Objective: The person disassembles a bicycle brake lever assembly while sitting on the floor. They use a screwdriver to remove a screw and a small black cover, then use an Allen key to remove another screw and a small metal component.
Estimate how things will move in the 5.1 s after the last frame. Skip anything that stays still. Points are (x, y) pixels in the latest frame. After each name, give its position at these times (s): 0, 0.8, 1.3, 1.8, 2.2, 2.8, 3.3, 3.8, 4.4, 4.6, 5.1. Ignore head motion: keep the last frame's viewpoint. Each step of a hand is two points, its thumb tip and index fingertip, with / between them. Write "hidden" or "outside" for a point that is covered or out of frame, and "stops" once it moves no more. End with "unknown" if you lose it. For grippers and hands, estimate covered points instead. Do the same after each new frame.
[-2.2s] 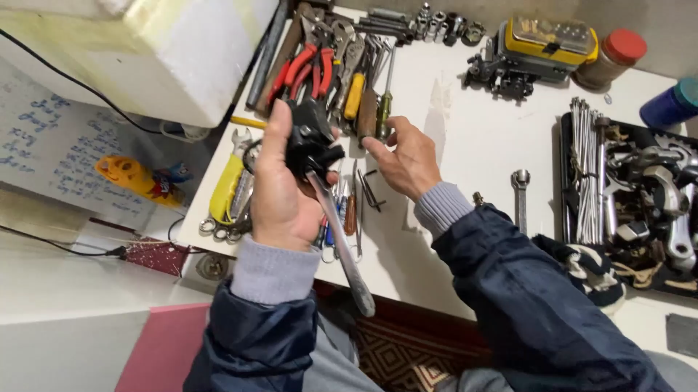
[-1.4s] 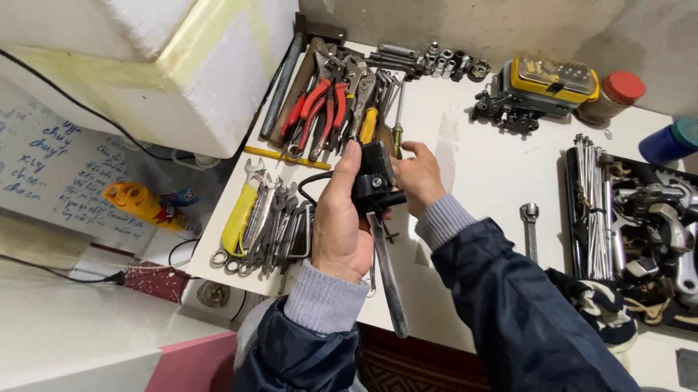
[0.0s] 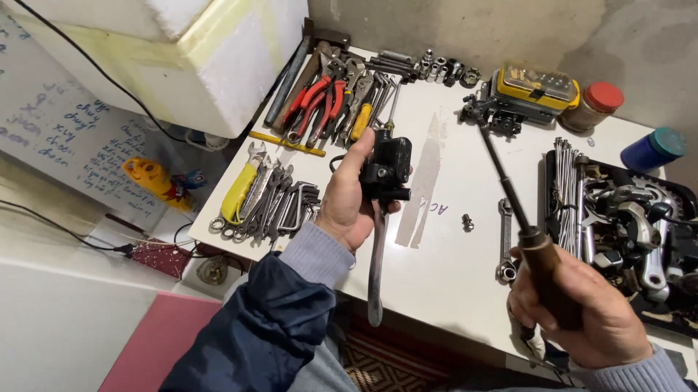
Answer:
black brake lever assembly: (384, 180) (397, 193) (396, 200) (402, 201) (403, 206) (402, 207) (401, 203) (408, 208) stops
wooden-handled screwdriver: (526, 224) (513, 264) (505, 266) (506, 266) (514, 270) (513, 274) (517, 254) (534, 232) (546, 236) (550, 233) (551, 228)
left hand: (369, 131)/(398, 152) (406, 156)/(414, 168) (409, 166)/(424, 176) (417, 169)/(429, 176) (424, 180)/(434, 181) (423, 183)/(433, 183) (421, 172)/(432, 176) (434, 189)/(435, 182) stops
right hand: (560, 268)/(510, 252) (545, 298)/(516, 275) (543, 304)/(515, 279) (547, 303)/(514, 282) (567, 304)/(522, 295) (547, 320)/(533, 281) (567, 297)/(574, 254) (632, 243)/(588, 254) (669, 252)/(639, 239) (628, 276)/(642, 234) (618, 270)/(648, 228)

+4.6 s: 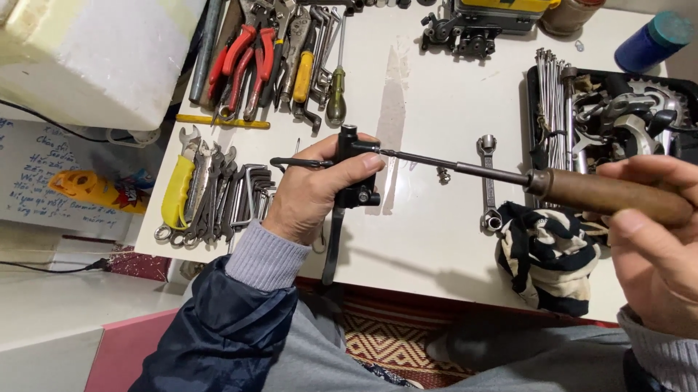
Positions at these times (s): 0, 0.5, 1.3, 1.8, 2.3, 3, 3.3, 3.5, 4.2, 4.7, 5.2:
wooden-handled screwdriver: (526, 181) (525, 175) (520, 165) (504, 160) (496, 161) (499, 163) (500, 169) (497, 168) (503, 173) stops
left hand: (376, 159)/(377, 145) (377, 158)/(376, 146) (376, 156)/(373, 144) (372, 150)/(371, 143) (367, 147)/(367, 139) (370, 151)/(368, 142) (382, 160)/(378, 146) (380, 156)/(374, 143) (378, 157)/(378, 150) (377, 148)/(379, 149) (371, 140)/(375, 148)
right hand: (622, 217)/(639, 161) (610, 212)/(647, 153) (620, 173)/(630, 137) (598, 168)/(591, 142) (578, 185)/(576, 143) (601, 177)/(590, 144) (601, 170)/(602, 145) (574, 194)/(591, 151) (599, 170)/(583, 165) (599, 179)/(589, 162) (590, 187)/(586, 160)

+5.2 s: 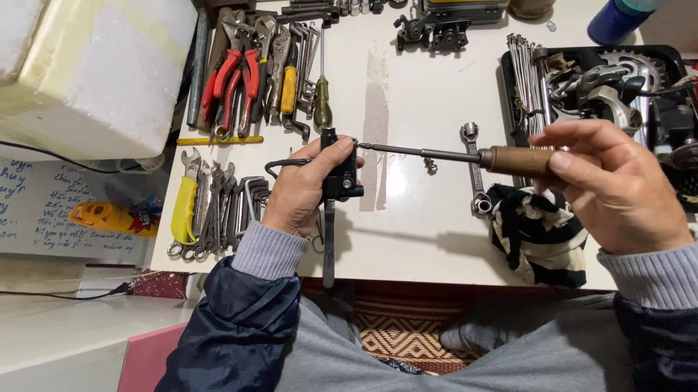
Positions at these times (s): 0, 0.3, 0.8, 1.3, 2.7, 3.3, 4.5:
right hand: (555, 160)/(549, 135) (572, 123)/(530, 150) (561, 144)/(536, 149) (570, 139)/(556, 132) (580, 133)/(548, 142) (573, 156)/(563, 128) (566, 152)/(555, 135)

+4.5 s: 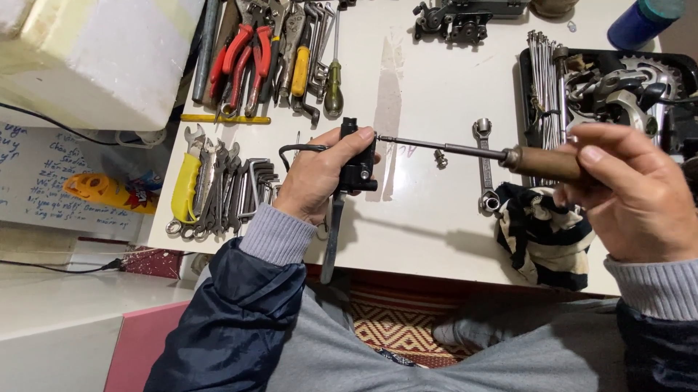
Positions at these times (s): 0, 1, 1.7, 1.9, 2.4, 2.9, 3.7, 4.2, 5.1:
wooden-handled screwdriver: (502, 156) (500, 169) (497, 176) (492, 178) (495, 171) stops
left hand: (369, 132)/(373, 138) (351, 117)/(370, 132) (369, 131)/(377, 134) (357, 127)/(365, 125) (356, 122)/(368, 137) stops
right hand: (587, 153)/(577, 134) (600, 166)/(589, 147) (582, 155)/(556, 173) (578, 174)/(556, 178) (594, 158)/(583, 140) (582, 189)/(592, 136) (580, 174)/(569, 148) (576, 186)/(588, 135) (574, 186)/(581, 139)

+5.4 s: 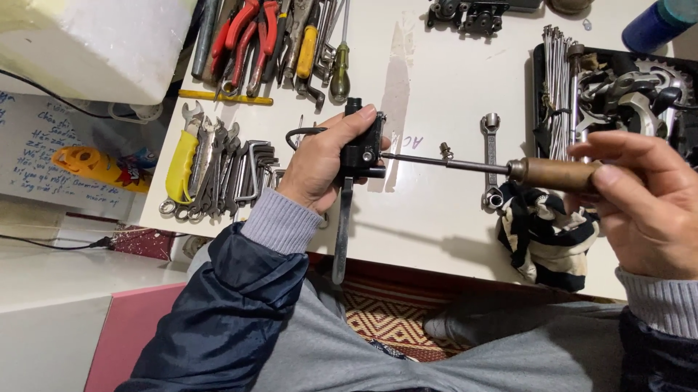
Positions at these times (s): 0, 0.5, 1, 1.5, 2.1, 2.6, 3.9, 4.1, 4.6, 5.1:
right hand: (602, 174)/(595, 141) (595, 184)/(605, 137) (607, 165)/(616, 138) (613, 148)/(573, 153) (592, 178)/(601, 130) (590, 182)/(602, 134) (582, 186)/(591, 143) (585, 177)/(583, 147) (603, 151)/(572, 157) (619, 145)/(584, 145)

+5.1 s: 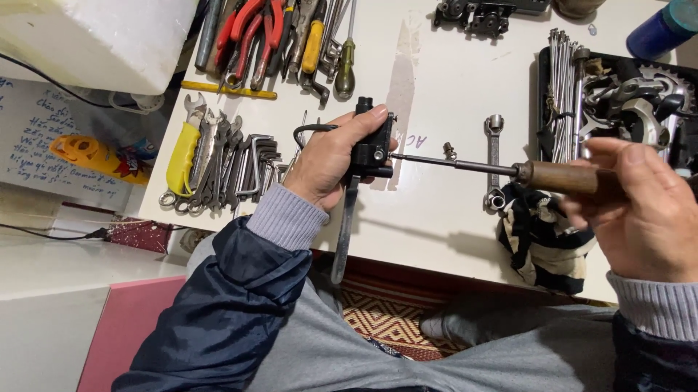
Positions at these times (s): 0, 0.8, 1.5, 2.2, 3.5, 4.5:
wooden-handled screwdriver: (511, 171) (512, 166) (510, 171) (511, 171) (507, 177) (505, 185)
right hand: (626, 149)/(591, 149) (607, 185)/(608, 139) (601, 179)/(596, 148) (601, 177)/(590, 154) (603, 161)/(573, 164) (551, 220)/(540, 178)

